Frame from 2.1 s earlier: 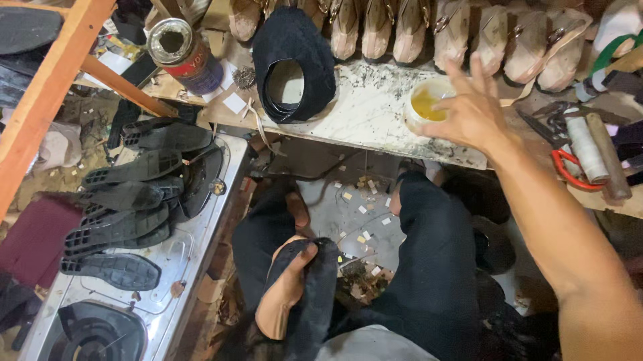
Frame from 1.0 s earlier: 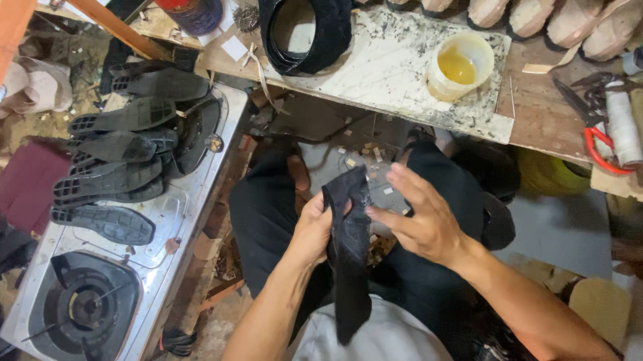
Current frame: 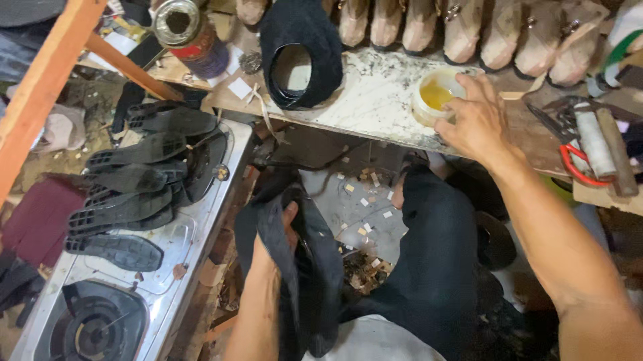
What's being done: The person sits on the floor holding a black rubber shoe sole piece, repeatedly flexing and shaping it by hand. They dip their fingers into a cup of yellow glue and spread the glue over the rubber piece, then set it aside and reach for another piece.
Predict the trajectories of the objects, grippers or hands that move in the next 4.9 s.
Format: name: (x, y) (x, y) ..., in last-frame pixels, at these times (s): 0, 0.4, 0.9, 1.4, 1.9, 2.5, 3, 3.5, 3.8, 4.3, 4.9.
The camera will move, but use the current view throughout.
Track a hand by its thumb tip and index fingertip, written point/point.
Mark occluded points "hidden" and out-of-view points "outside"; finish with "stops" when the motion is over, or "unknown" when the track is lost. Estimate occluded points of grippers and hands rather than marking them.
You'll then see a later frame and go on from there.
black shoe upper piece: (304, 266) (329, 252) (292, 282) (283, 254) (233, 253) (252, 241) (218, 255) (235, 247) (254, 268) (210, 295) (201, 292)
left hand: (291, 205)/(292, 196) (319, 191)/(321, 185) (281, 193)/(314, 199) (266, 179)/(278, 159) (230, 182)/(248, 181) (256, 180)/(252, 182) (187, 187)/(242, 194) (218, 170)/(217, 156) (255, 207)/(254, 236) (223, 240)/(240, 249) (238, 217)/(246, 251)
right hand: (438, 125)/(446, 105) (402, 179)/(401, 160) (369, 221)/(328, 206) (346, 229)/(325, 191) (366, 47)/(389, 4) (341, 183)/(333, 148) (318, 203)/(262, 185) (303, 218)/(269, 173) (298, 194)/(285, 142) (374, 66)/(400, 30) (285, 248)/(238, 219)

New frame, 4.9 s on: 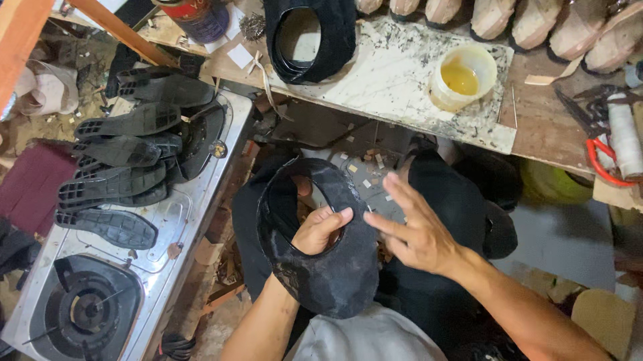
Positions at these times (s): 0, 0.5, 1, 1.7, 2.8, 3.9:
black shoe upper piece: (327, 256) (332, 248) (318, 231) (316, 231) (311, 237) (272, 237)
left hand: (348, 211)/(352, 232) (351, 203)/(366, 206) (327, 181)/(341, 174) (337, 213)/(347, 215) (340, 216)/(348, 208) (305, 217)/(315, 215)
right hand: (386, 233)/(367, 215) (400, 219)/(377, 211) (391, 214)/(382, 198) (431, 102)/(445, 95) (375, 199)/(348, 190) (407, 109)/(420, 87)

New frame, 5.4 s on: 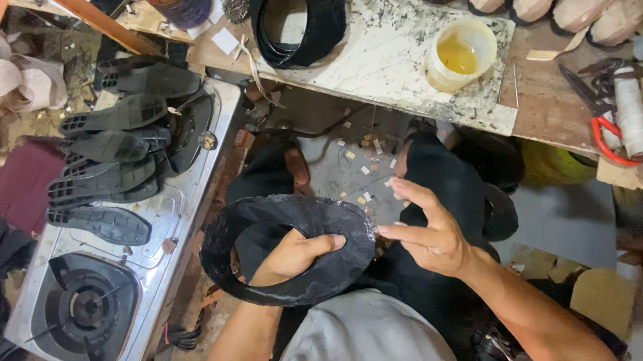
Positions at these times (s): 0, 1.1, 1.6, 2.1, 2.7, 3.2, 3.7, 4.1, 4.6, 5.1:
black shoe upper piece: (299, 246) (299, 235) (297, 231) (294, 237) (317, 219) (318, 223) (319, 223) (319, 224) (317, 232) (306, 208)
left hand: (341, 240)/(351, 228) (340, 222)/(348, 213) (335, 213)/(342, 203) (284, 185)/(286, 179) (318, 183)/(326, 171) (324, 191)/(334, 178) (320, 188)/(324, 168) (322, 192)/(334, 184) (328, 202)/(339, 189) (293, 174)/(305, 171)
right hand: (389, 231)/(378, 227) (394, 203)/(370, 186) (385, 201)/(360, 185) (431, 106)/(443, 76) (363, 189)/(358, 163) (370, 196)/(347, 189) (365, 202)/(349, 201) (358, 201)/(343, 197) (375, 184)/(353, 169) (346, 247)/(362, 189)

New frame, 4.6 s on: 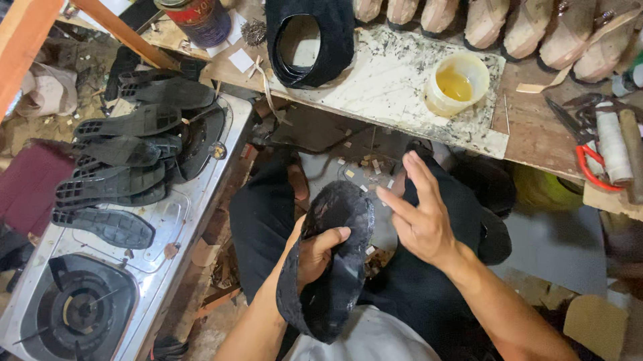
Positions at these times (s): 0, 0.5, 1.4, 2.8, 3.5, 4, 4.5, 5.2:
black shoe upper piece: (330, 261) (314, 232) (520, 212) hidden (484, 182) stops
left hand: (348, 228)/(360, 213) (305, 194)/(318, 190) (375, 250)/(377, 245) (382, 237)/(375, 231) (401, 200)/(383, 177) (425, 282)/(419, 264) (422, 280)/(434, 260) (345, 198)/(360, 176)
right hand: (397, 209)/(376, 191) (361, 278)/(380, 213) (538, 292)/(628, 295) (544, 170)/(546, 172) (477, 218)/(483, 207) (429, 225)/(424, 192) (431, 202)/(413, 186) (442, 191)/(430, 171)

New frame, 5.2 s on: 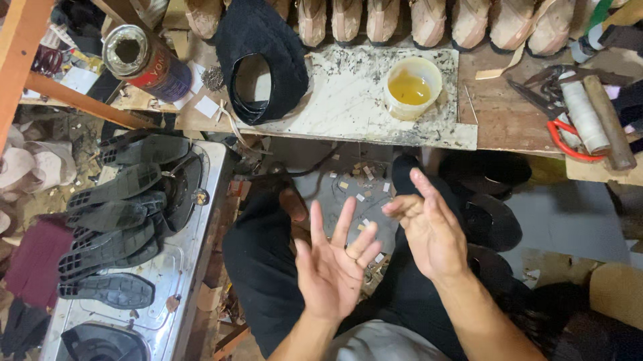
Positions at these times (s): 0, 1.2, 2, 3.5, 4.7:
black shoe upper piece: (261, 55) (261, 55) (260, 63) (290, 285) (292, 302)
left hand: (296, 242)/(317, 203) (296, 213)/(325, 197) (219, 135)/(232, 134) (315, 228)/(318, 221) (302, 243)/(305, 239)
right hand: (431, 204)/(410, 178) (414, 212)/(399, 193) (394, 235)/(386, 219) (354, 253)/(336, 238) (381, 145)/(378, 125)

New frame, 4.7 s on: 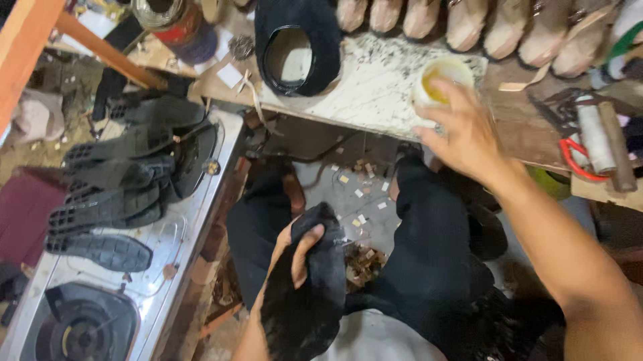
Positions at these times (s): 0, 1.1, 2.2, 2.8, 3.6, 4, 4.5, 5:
black shoe upper piece: (306, 286) (344, 270) (288, 262) (313, 251) (330, 258) (327, 258) (320, 249) (310, 259)
left hand: (321, 226)/(323, 222) (336, 220)/(347, 213) (275, 204)/(278, 189) (311, 196)/(318, 196) (331, 218)/(343, 215) (325, 218)/(337, 214) (309, 208)/(315, 198) (316, 218)/(326, 216)
right hand: (419, 134)/(419, 112) (384, 233)/(361, 227) (406, 119)/(420, 87) (380, 216)/(373, 192) (374, 224)/(355, 213) (371, 231)/(354, 228) (360, 245)/(356, 203) (401, 121)/(416, 96)

